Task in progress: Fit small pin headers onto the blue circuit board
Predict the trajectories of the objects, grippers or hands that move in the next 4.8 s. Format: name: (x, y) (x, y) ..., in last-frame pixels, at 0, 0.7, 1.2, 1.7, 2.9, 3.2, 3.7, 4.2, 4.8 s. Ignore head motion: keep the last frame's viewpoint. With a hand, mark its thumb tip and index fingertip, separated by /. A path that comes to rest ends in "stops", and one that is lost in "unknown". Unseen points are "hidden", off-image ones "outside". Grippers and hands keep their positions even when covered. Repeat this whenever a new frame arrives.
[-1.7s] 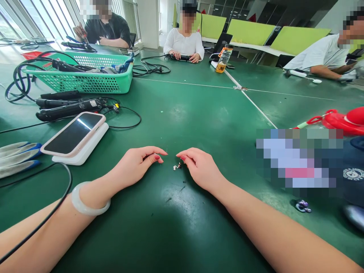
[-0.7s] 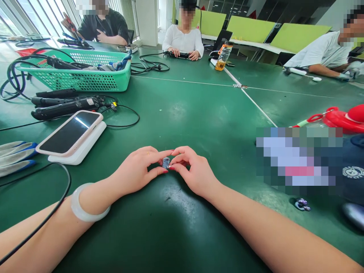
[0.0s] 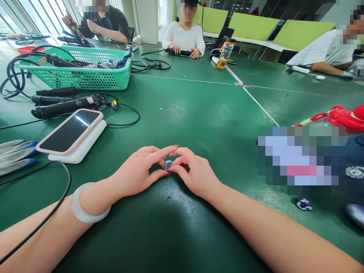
small blue circuit board: (168, 165) (167, 165) (167, 165) (167, 166) (168, 168) (163, 162) (163, 159) (164, 165) (166, 166)
left hand: (168, 170)/(177, 147) (168, 170)/(177, 147) (168, 170)/(176, 147) (166, 171)/(176, 146) (168, 174)/(177, 144) (164, 165)/(172, 141) (162, 161)/(170, 155) (168, 169)/(167, 162) (168, 171)/(167, 163)
right hand: (173, 166)/(168, 157) (173, 165)/(168, 156) (173, 164)/(168, 155) (172, 166)/(167, 154) (170, 170)/(162, 158) (182, 156)/(175, 153) (174, 168)/(175, 169) (172, 165)/(168, 168) (178, 159)/(177, 163)

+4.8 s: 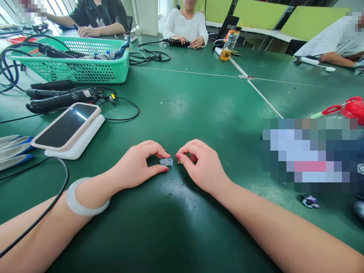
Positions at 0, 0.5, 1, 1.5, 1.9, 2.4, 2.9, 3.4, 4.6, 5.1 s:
right hand: (179, 155)/(178, 159) (178, 163)/(181, 167) (181, 159)/(181, 164) (172, 162)/(170, 167) (171, 163)/(168, 167) (182, 161)/(183, 161) (185, 174)/(185, 174) (178, 162)/(178, 166) (187, 145)/(188, 160) (181, 163)/(182, 164)

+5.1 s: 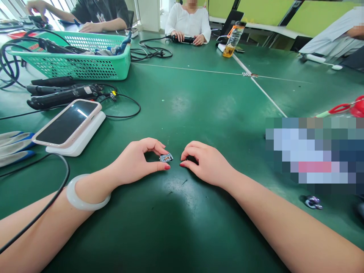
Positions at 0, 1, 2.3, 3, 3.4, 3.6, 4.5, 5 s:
small blue circuit board: (166, 158) (166, 158) (169, 157) (158, 146) (121, 128) (117, 127) (116, 121) (137, 140)
small metal pin header: hidden hidden hidden hidden hidden hidden (122, 131) (152, 143)
left hand: (170, 167)/(166, 156) (170, 167)/(166, 158) (170, 160)/(172, 152) (160, 148)/(166, 143) (122, 129)/(128, 126) (122, 130)/(122, 126) (123, 121)/(121, 120) (147, 140)/(150, 139)
right hand: (182, 162)/(183, 163) (191, 153)/(189, 160) (174, 161)/(174, 156) (178, 155)/(177, 158) (184, 151)/(182, 155) (186, 151)/(183, 154) (186, 151)/(183, 154) (183, 151)/(180, 154)

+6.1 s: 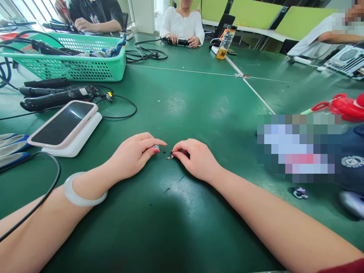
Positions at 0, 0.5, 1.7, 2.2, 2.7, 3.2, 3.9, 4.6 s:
small blue circuit board: (156, 147) (161, 148) (164, 155) (163, 154) (164, 154) (164, 155) (158, 150) (159, 146)
left hand: (157, 147)/(165, 145) (160, 151)/(167, 145) (163, 160)/(169, 152) (163, 158)/(169, 151) (163, 157)/(170, 150) (163, 160)/(171, 149) (159, 154)/(167, 148) (161, 150)/(165, 145)
right hand: (175, 152)/(174, 155) (179, 148)/(171, 148) (173, 159)/(171, 160) (171, 156)/(167, 157) (169, 156)/(168, 158) (169, 157)/(167, 157) (170, 158)/(165, 157) (167, 156)/(168, 160)

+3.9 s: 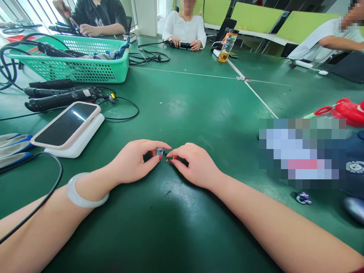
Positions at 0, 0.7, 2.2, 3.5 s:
small blue circuit board: (160, 152) (161, 148) (164, 162) (163, 159)
left hand: (161, 156)/(169, 150) (162, 152)/(167, 146) (169, 169)/(162, 160) (166, 165)/(161, 156)
right hand: (172, 160)/(167, 159) (169, 158)/(169, 162) (175, 157)/(170, 164) (179, 158)/(178, 161)

